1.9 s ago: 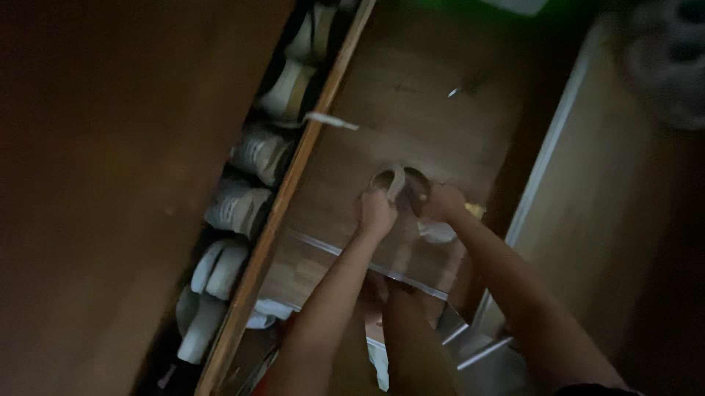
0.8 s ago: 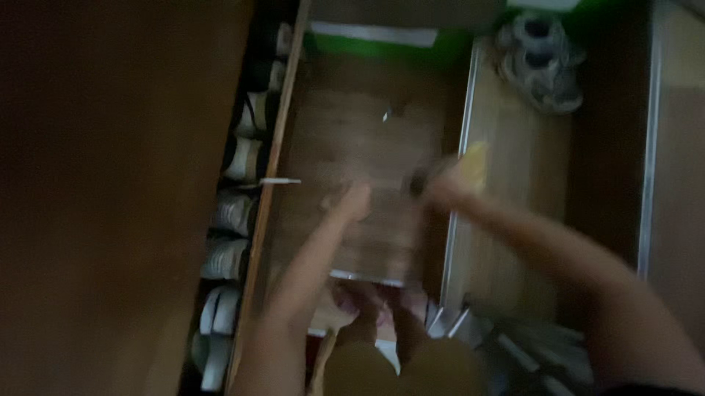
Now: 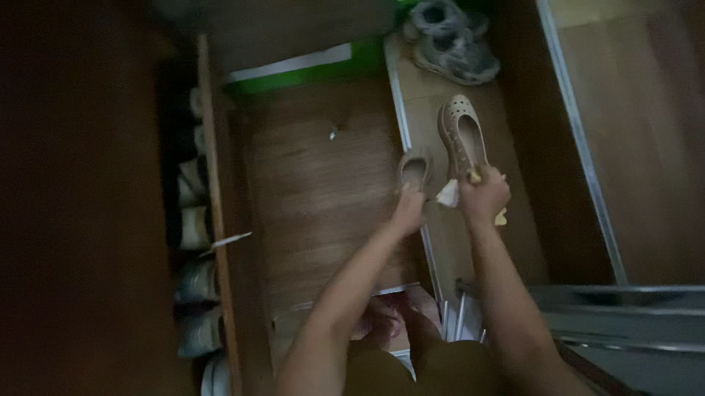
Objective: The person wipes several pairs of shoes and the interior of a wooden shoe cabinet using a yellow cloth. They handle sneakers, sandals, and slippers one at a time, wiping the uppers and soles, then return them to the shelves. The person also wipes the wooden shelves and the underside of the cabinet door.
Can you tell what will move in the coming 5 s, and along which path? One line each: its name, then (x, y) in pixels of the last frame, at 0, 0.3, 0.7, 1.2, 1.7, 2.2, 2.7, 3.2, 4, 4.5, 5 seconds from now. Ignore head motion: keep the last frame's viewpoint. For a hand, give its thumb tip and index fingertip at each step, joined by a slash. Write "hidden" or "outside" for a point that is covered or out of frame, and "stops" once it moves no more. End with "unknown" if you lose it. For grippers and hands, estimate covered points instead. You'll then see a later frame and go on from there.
beige perforated slip-on shoe: (414, 176) (431, 166) (433, 199) (456, 182) stops
beige perforated slip-on shoe: (464, 137) (479, 170) (477, 192) (441, 170) (364, 175) (318, 171) (291, 205) (233, 228) (156, 324) (194, 291) (177, 301)
yellow and white cloth: (463, 198) (476, 234) (478, 249) (480, 251) (413, 250) (367, 89) (322, 190) (265, 238) (253, 284) (133, 300) (165, 308)
left hand: (420, 208)/(424, 202) (439, 216)/(439, 210) (434, 230)/(440, 223) (459, 182)/(450, 171) (365, 185)/(343, 158) (305, 198)/(314, 150) (250, 235)/(280, 187) (201, 278)/(226, 214) (142, 395)/(145, 310) (281, 321)/(221, 270) (234, 347)/(193, 286)
right hand: (465, 174)/(478, 167) (472, 209)/(482, 206) (471, 228)/(481, 220) (441, 230)/(447, 220) (417, 229)/(416, 231) (365, 113)/(362, 82) (354, 214)/(338, 196) (304, 266)/(271, 249) (275, 311)/(266, 296) (185, 320)/(147, 293) (204, 338)/(174, 309)

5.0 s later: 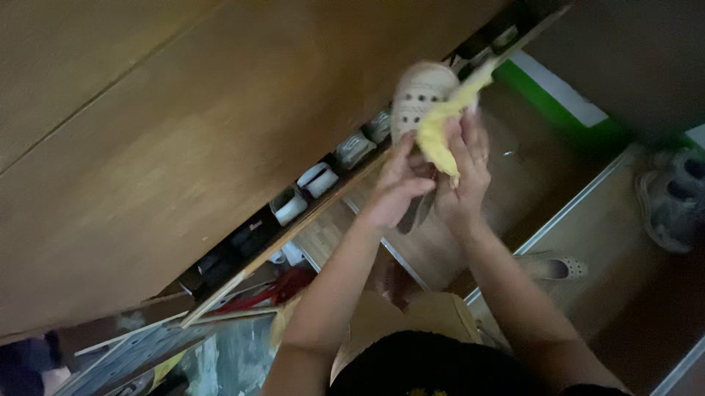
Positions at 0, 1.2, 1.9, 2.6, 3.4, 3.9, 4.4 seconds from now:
beige perforated slip-on shoe: (553, 267) (553, 267) (553, 267) (553, 267) (553, 267) (511, 279) (513, 282)
beige perforated slip-on shoe: (422, 126) (378, 145) (384, 151) (464, 142) (546, 176) (527, 239) (477, 245)
yellow and white cloth: (448, 121) (446, 135) (489, 162) (484, 125) (470, 260) (440, 311) (450, 310)
left hand: (427, 186)/(420, 131) (427, 176)/(434, 159) (407, 169)/(424, 156) (448, 188)/(459, 159) (487, 164)/(494, 166) (486, 250)/(490, 236) (460, 253)/(459, 240)
right hand: (434, 161)/(449, 127) (439, 153)/(441, 122) (507, 161)/(504, 157) (448, 170)/(466, 143) (485, 254)/(488, 256) (454, 281)/(462, 280) (455, 294)/(463, 296)

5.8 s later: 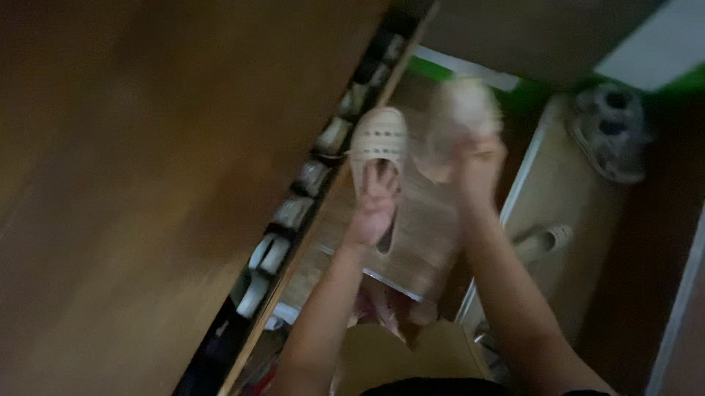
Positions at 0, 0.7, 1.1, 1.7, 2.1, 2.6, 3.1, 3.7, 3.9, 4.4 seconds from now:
beige perforated slip-on shoe: (378, 165) (322, 175) (330, 178) (349, 185) (333, 210) (359, 206) (366, 193) (359, 184) (342, 189) (358, 159)
yellow and white cloth: (463, 119) (370, 190) (426, 187) (428, 180) (388, 128) (364, 188) (360, 181) (393, 174) (390, 206) (398, 216)
left hand: (386, 204)/(378, 154) (310, 225)/(326, 158) (310, 216)/(321, 157) (344, 208)/(349, 168) (414, 245)/(388, 182) (400, 203)/(392, 180) (407, 205)/(400, 188) (393, 224)/(381, 181) (357, 204)/(343, 161) (340, 162)/(357, 153)
right hand: (454, 138)/(453, 135) (377, 222)/(366, 194) (438, 176)/(434, 179) (454, 169)/(446, 176) (393, 185)/(358, 175) (371, 219)/(345, 218) (359, 214)/(334, 199) (398, 204)/(383, 187) (412, 212)/(399, 200) (406, 253)/(390, 231)

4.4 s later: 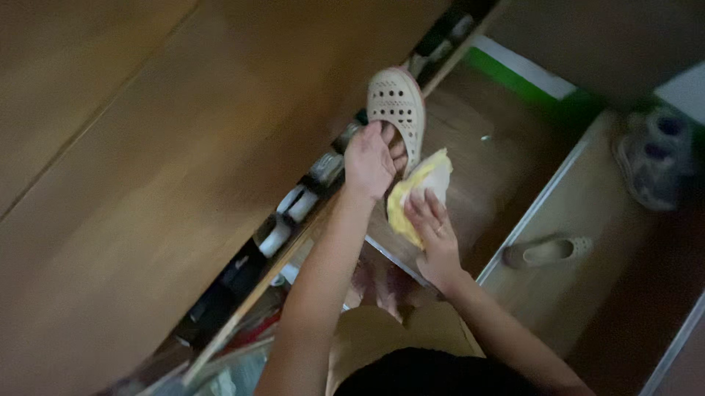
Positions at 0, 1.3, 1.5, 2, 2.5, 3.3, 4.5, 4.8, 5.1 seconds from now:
beige perforated slip-on shoe: (395, 126) (439, 244) (430, 276) (441, 246) (411, 203) (264, 239) (247, 278) (245, 288) (251, 284)
beige perforated slip-on shoe: (548, 252) (548, 252) (537, 283) (522, 271) (482, 201) (254, 237) (211, 270) (208, 276) (221, 266)
yellow and white cloth: (420, 195) (456, 298) (464, 321) (480, 308) (495, 263) (334, 289) (236, 354) (229, 360) (239, 359)
wooden shoe cabinet door: (336, 204) (336, 204) (336, 204) (336, 204) (336, 204) (336, 204) (316, 180) (313, 187) (311, 194)
left hand: (373, 129)/(391, 124) (477, 272)/(479, 254) (464, 268)/(471, 256) (455, 265)/(467, 251) (442, 234)/(450, 213) (263, 314)/(240, 310) (229, 274)/(232, 271) (238, 275)/(235, 271) (215, 305)/(211, 305)
right hand: (420, 233)/(410, 208) (453, 278)/(481, 263) (469, 295)/(480, 289) (467, 281)/(480, 267) (454, 255)/(460, 215) (284, 321)/(260, 283) (199, 378)/(208, 332) (197, 392)/(193, 340) (203, 381)/(203, 333)

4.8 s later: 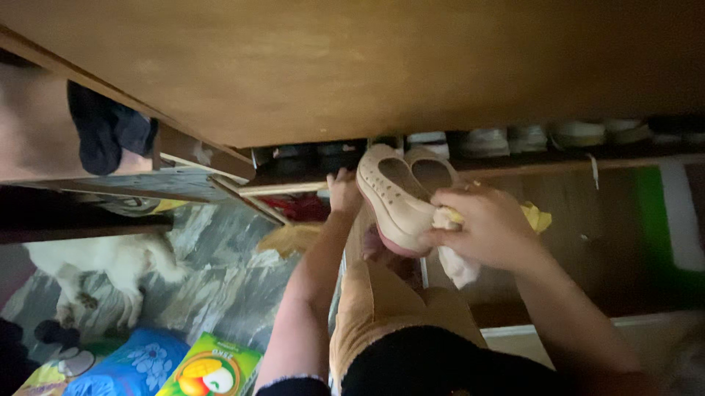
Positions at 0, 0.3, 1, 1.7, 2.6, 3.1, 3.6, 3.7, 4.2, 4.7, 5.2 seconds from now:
beige perforated slip-on shoe: (394, 200) (399, 201) (395, 209) (322, 191) (302, 148) (299, 145) hidden hidden hidden hidden hidden
beige perforated slip-on shoe: (434, 176) (436, 176) (428, 186) (355, 167) (332, 143) (331, 143) hidden hidden hidden hidden hidden
yellow and white cloth: (463, 244) (462, 248) (459, 255) (375, 226) (355, 153) (414, 252) (412, 225) (410, 213) (441, 214) (532, 192) (526, 203)
wooden shoe cabinet door: (463, 172) (470, 176) (486, 214) (491, 225) (477, 214) (476, 206) (486, 187) (481, 177) (481, 178) (471, 189) (465, 188)
left hand: (361, 184)/(361, 179) (340, 191)/(334, 188) (364, 217)/(365, 211) (363, 213)/(368, 209) (359, 220)/(363, 216) (359, 220)/(364, 219) (346, 196)/(351, 197) (344, 188)/(349, 190) (419, 190)/(423, 189) (459, 202)/(465, 205) (449, 198)/(455, 200)
right hand: (421, 244)/(432, 211) (422, 241)/(435, 212) (417, 254)/(428, 216) (341, 235)/(346, 201) (300, 152)/(294, 121) (403, 224)/(406, 217) (423, 191)/(417, 203) (422, 179)/(417, 192) (462, 179)/(450, 191) (589, 181)/(580, 182) (531, 175)/(542, 166)

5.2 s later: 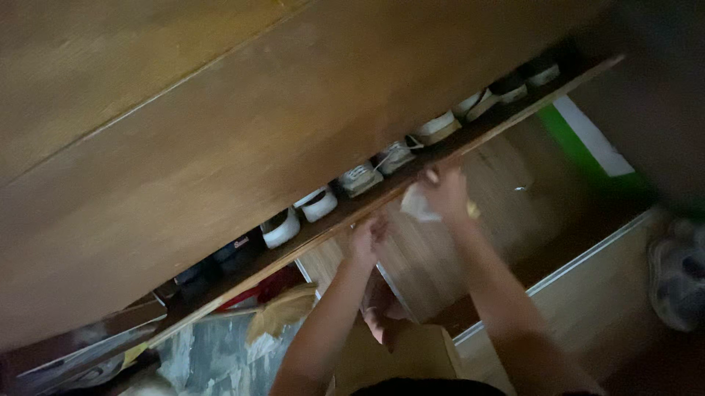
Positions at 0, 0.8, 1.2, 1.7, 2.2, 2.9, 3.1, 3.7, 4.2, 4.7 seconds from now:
yellow and white cloth: (426, 202) (399, 209) (393, 204) (387, 201) (399, 182) (400, 185) (401, 175) (428, 143) (428, 126) (432, 124)
wooden shoe cabinet door: (391, 192) (386, 185) (381, 180) (361, 151) (365, 138) (394, 152) (393, 144) (405, 115) (398, 113) (393, 116)
left hand: (373, 217)/(380, 215) (363, 218)/(358, 203) (359, 214)/(353, 195) (352, 205)/(348, 186) (367, 169)/(370, 156) (366, 168)/(386, 156) (359, 149)/(388, 136) (353, 157)/(374, 150) (348, 147)/(358, 122) (345, 149)/(367, 121)
right hand: (418, 176)/(424, 163) (395, 186)/(399, 178) (398, 173)/(397, 172) (398, 159)/(391, 171) (407, 135)/(405, 136) (435, 134)/(400, 145) (439, 125)/(401, 135) (476, 82)/(437, 101) (472, 70)/(434, 93) (473, 70)/(436, 79)

